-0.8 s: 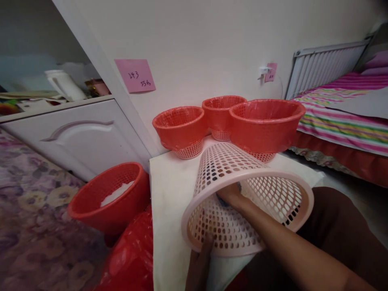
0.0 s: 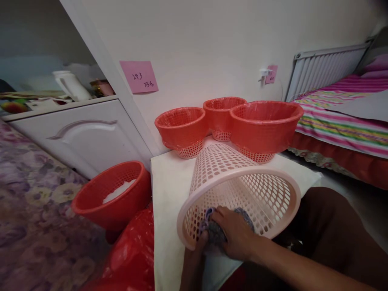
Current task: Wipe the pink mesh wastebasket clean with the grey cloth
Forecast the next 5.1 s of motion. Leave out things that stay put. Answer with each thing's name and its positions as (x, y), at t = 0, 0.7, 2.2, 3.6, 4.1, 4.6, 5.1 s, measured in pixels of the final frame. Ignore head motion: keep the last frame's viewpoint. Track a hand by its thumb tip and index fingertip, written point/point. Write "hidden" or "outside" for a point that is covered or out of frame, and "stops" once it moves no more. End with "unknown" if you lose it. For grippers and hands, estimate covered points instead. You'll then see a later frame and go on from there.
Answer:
grey cloth: (221, 226) (230, 189) (226, 209) (223, 239) (221, 195) (219, 212) (223, 221)
right hand: (224, 243)/(210, 224) (207, 180)/(209, 174) (211, 203)/(204, 189) (222, 262)/(203, 246) (205, 177)/(203, 174) (207, 209)/(201, 197) (214, 217)/(206, 208)

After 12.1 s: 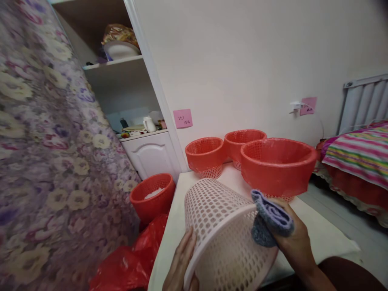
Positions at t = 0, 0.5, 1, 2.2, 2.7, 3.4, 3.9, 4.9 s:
pink mesh wastebasket: hidden (212, 245) (220, 247) (214, 242) (211, 240) (217, 241) (218, 248) (215, 250)
grey cloth: (269, 218) (233, 231) (271, 232) (242, 232) (266, 232) (252, 221) (237, 225) (227, 228)
right hand: (264, 220)/(265, 204) (230, 229)/(220, 220) (264, 228)/(267, 214) (239, 229)/(230, 219) (258, 218)/(260, 209) (249, 223)/(244, 209) (238, 225)/(225, 213) (228, 229)/(215, 217)

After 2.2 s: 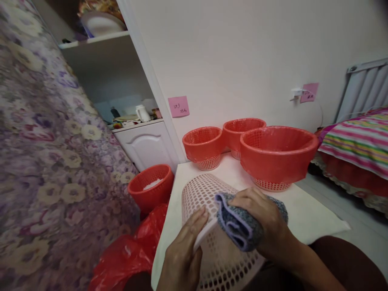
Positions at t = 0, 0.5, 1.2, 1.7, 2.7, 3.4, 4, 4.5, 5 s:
pink mesh wastebasket: (215, 230) (211, 228) (217, 229) (219, 237) (217, 239) (220, 233) (220, 230) (215, 235) (219, 231)
grey cloth: (244, 220) (265, 218) (252, 208) (239, 213) (228, 217) (247, 212) (266, 215) (234, 220) (268, 220)
left hand: (192, 243)/(207, 218) (182, 230)/(187, 209) (190, 233)/(205, 210) (200, 227)/(216, 204) (205, 221)/(219, 203) (203, 222)/(217, 204) (193, 225)/(200, 209) (205, 223)/(217, 212) (193, 233)/(199, 218)
right hand: (240, 217)/(231, 208) (257, 204)/(259, 197) (249, 210)/(244, 197) (239, 213)/(226, 202) (230, 218)/(216, 206) (244, 213)/(237, 202) (259, 207)/(260, 193) (234, 222)/(222, 212) (260, 217)/(261, 200)

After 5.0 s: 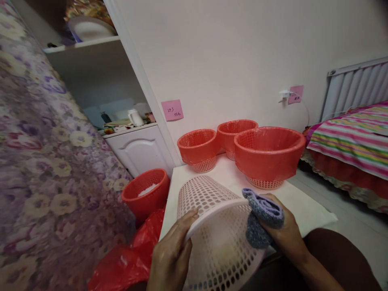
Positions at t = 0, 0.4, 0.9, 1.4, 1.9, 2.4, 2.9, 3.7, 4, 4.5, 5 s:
pink mesh wastebasket: (217, 231) (214, 235) (216, 232) (215, 233) (216, 234) (213, 232) (214, 234) (207, 228) (213, 221) (209, 209) (204, 196)
grey cloth: (263, 217) (236, 227) (263, 217) (246, 214) (247, 221) (260, 224) (244, 221) (279, 225) (281, 210) (266, 189) (248, 173)
left hand: (191, 235)/(197, 220) (210, 228)/(221, 216) (194, 231)/(203, 215) (201, 227)/(211, 212) (203, 229)/(214, 214) (197, 230)/(203, 218) (202, 230)/(214, 215) (183, 186)/(185, 179) (182, 176)/(182, 164) (175, 171)/(175, 163) (171, 175)/(170, 165)
right hand: (256, 215)/(256, 198) (234, 224)/(225, 219) (256, 215)/(257, 201) (244, 217)/(239, 205) (243, 220)/(239, 211) (254, 219)/(254, 205) (242, 223)/(237, 212) (267, 207)/(261, 192) (266, 191)/(262, 184) (253, 176)/(255, 176) (241, 162)/(243, 162)

